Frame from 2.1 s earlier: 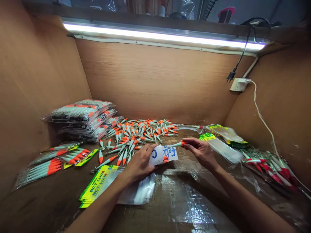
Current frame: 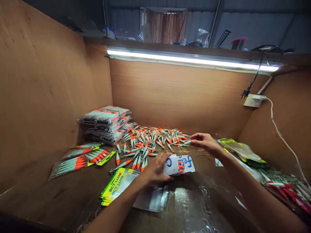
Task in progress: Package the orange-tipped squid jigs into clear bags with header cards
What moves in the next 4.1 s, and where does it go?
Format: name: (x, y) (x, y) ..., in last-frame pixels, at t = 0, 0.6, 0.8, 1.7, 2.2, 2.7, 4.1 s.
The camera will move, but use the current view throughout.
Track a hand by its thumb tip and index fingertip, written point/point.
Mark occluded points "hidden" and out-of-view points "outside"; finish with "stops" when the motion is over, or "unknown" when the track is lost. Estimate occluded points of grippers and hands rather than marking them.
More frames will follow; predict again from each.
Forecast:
folded white card with blue lettering: (179, 165) (178, 170) (185, 178) (182, 173) (185, 178) (187, 182) (192, 179)
bunch of orange-tipped squid jigs: (181, 167) (183, 173) (187, 179) (184, 174) (189, 178) (188, 181) (191, 173)
orange-tipped squid jig: (188, 142) (183, 165) hidden hidden hidden hidden hidden
orange-tipped squid jig: hidden hidden (179, 144) (193, 156) (189, 169) hidden hidden
left hand: (171, 181)/(173, 155) (173, 186)/(177, 159) (176, 196)/(182, 165) (174, 191)/(179, 163) (179, 193)/(184, 164) (183, 195)/(184, 169) (168, 155)/(164, 158)
right hand: (189, 142)/(188, 141) (184, 163)/(181, 165) (178, 146)/(179, 150) (198, 155)/(197, 153) (190, 171)/(187, 170) (192, 167)/(189, 167) (189, 181)/(190, 161)

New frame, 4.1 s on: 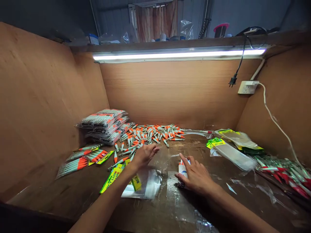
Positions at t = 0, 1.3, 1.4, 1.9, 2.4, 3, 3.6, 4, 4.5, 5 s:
folded white card with blue lettering: (183, 171) (186, 156) (185, 159) (183, 166) (181, 172) (175, 176) (180, 177) (173, 177) (172, 177) (176, 178)
clear bag with yellow header card: (145, 178) (153, 177) (151, 177) (151, 182) (151, 184) (148, 186) (148, 175) (150, 175) (151, 177) (152, 179)
bunch of orange-tipped squid jigs: (182, 165) (184, 156) (183, 159) (180, 167) (179, 172) (172, 177) (171, 177) (170, 178) stops
left hand: (158, 151)/(156, 154) (160, 158)/(164, 159) (161, 159)/(165, 159) (163, 163)/(167, 160) (164, 167)/(166, 161) (171, 186)/(168, 170) (173, 178)/(174, 181) (168, 193)/(162, 172) (174, 201)/(166, 174) (174, 202)/(168, 174)
right hand: (180, 173)/(182, 154) (197, 165)/(190, 143) (196, 166)/(189, 144) (191, 175)/(183, 151) (190, 181)/(180, 158) (186, 186)/(176, 160) (185, 189)/(173, 163) (186, 194)/(174, 170) stops

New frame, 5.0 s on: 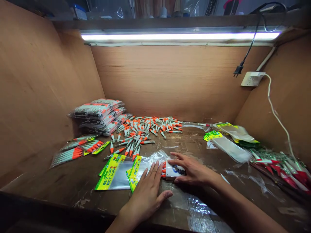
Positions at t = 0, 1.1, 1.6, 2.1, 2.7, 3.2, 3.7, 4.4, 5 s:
folded white card with blue lettering: (171, 169) (161, 123) (155, 126) (151, 120) (165, 127) (176, 141) (182, 149) (197, 137) (192, 145)
clear bag with yellow header card: (147, 170) (160, 148) (159, 148) (155, 139) (162, 152) (173, 169) (182, 184) (181, 183) (178, 180)
bunch of orange-tipped squid jigs: (164, 170) (160, 145) hidden hidden hidden hidden (181, 183) (180, 179) (177, 177)
left hand: (168, 191)/(163, 165) (165, 134)/(167, 127) (162, 137)/(161, 127) (155, 129)/(156, 119) (155, 147)/(166, 129) unknown
right hand: (178, 183)/(169, 161) (185, 150)/(191, 130) (185, 148)/(188, 132) (184, 150)/(185, 133) (186, 147)/(185, 133) (185, 146)/(184, 134) (185, 147)/(181, 136) (202, 133)/(210, 124) (181, 156)/(180, 157)

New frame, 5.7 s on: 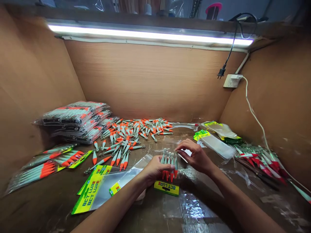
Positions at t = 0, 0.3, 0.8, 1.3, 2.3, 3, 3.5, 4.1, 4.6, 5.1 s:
clear bag with yellow header card: (168, 172) (167, 173) (166, 171) (166, 172) (170, 175) (170, 176) (171, 172) (169, 177) (172, 180) (178, 194)
bunch of orange-tipped squid jigs: (169, 167) (168, 168) (168, 166) (168, 166) (171, 169) (173, 171) (172, 169) (169, 173) (171, 177) (177, 190)
left hand: (176, 168)/(173, 165) (175, 166)/(172, 165) (176, 166)/(172, 162) (176, 168)/(172, 162) (173, 163)/(169, 164) (174, 162)/(169, 165) (173, 164)/(171, 156) (168, 152)/(172, 155) (166, 152)/(169, 155) (172, 160)/(174, 167)
right hand: (179, 152)/(177, 153) (179, 153)/(178, 154) (179, 155)/(177, 155) (179, 155)/(178, 156) (181, 153)/(174, 149) (178, 155)/(173, 152) (180, 147)/(181, 134) (174, 153)/(173, 160) (174, 152)/(174, 153) (172, 158)/(168, 158)

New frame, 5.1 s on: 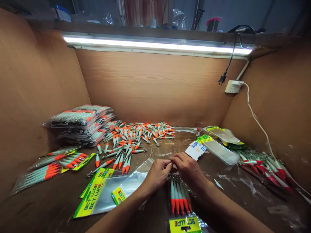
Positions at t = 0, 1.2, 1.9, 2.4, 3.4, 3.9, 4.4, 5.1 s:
clear bag with yellow header card: (180, 200) (177, 181) (175, 192) (174, 194) (175, 195) (178, 203) (64, 149) (56, 154)
clear bag with yellow header card: (131, 184) (131, 184) (131, 184) (131, 184) (131, 184) (131, 184) (131, 184) (137, 185)
bunch of orange-tipped squid jigs: (179, 195) (176, 178) (174, 188) (174, 189) (174, 191) (177, 198) (62, 150) (54, 155)
left hand: (174, 164)/(176, 172) (168, 153)/(171, 154) (173, 164)/(171, 170) (172, 180)/(174, 167) (172, 187)/(173, 164) (175, 189)/(172, 177) (68, 155)/(58, 144) (144, 164)/(141, 154)

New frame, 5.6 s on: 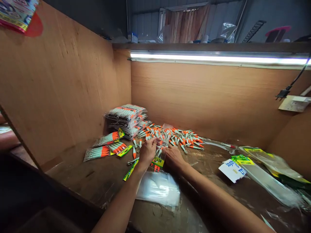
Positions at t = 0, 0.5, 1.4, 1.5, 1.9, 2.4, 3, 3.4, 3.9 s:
folded white card with blue lettering: (232, 170) (232, 170) (207, 166) (205, 161) (204, 162) (197, 172) (200, 178) (197, 170) (190, 168)
clear bag with yellow header card: (161, 150) (151, 170) (157, 168) stops
orange-tipped squid jig: hidden hidden (243, 149) (240, 149) (224, 160) (215, 169) (202, 185) (199, 177) (199, 176)
orange-tipped squid jig: hidden hidden hidden hidden hidden hidden (193, 142) (208, 152) (200, 169)
left hand: (158, 139)/(161, 141) (171, 157)/(171, 153) (215, 152)/(218, 145) (215, 155)/(211, 142) (209, 174)/(204, 151) (196, 183)/(207, 160) (190, 185)/(199, 163) (188, 180)/(193, 156) (187, 179)/(192, 154)
right hand: (166, 153)/(164, 155) (207, 158)/(204, 155) (251, 151)/(248, 152) (248, 152)/(245, 152) (230, 160)/(228, 159) (207, 178)/(206, 180) (195, 146)/(194, 146) (211, 149)/(209, 149) (200, 165)/(198, 168)

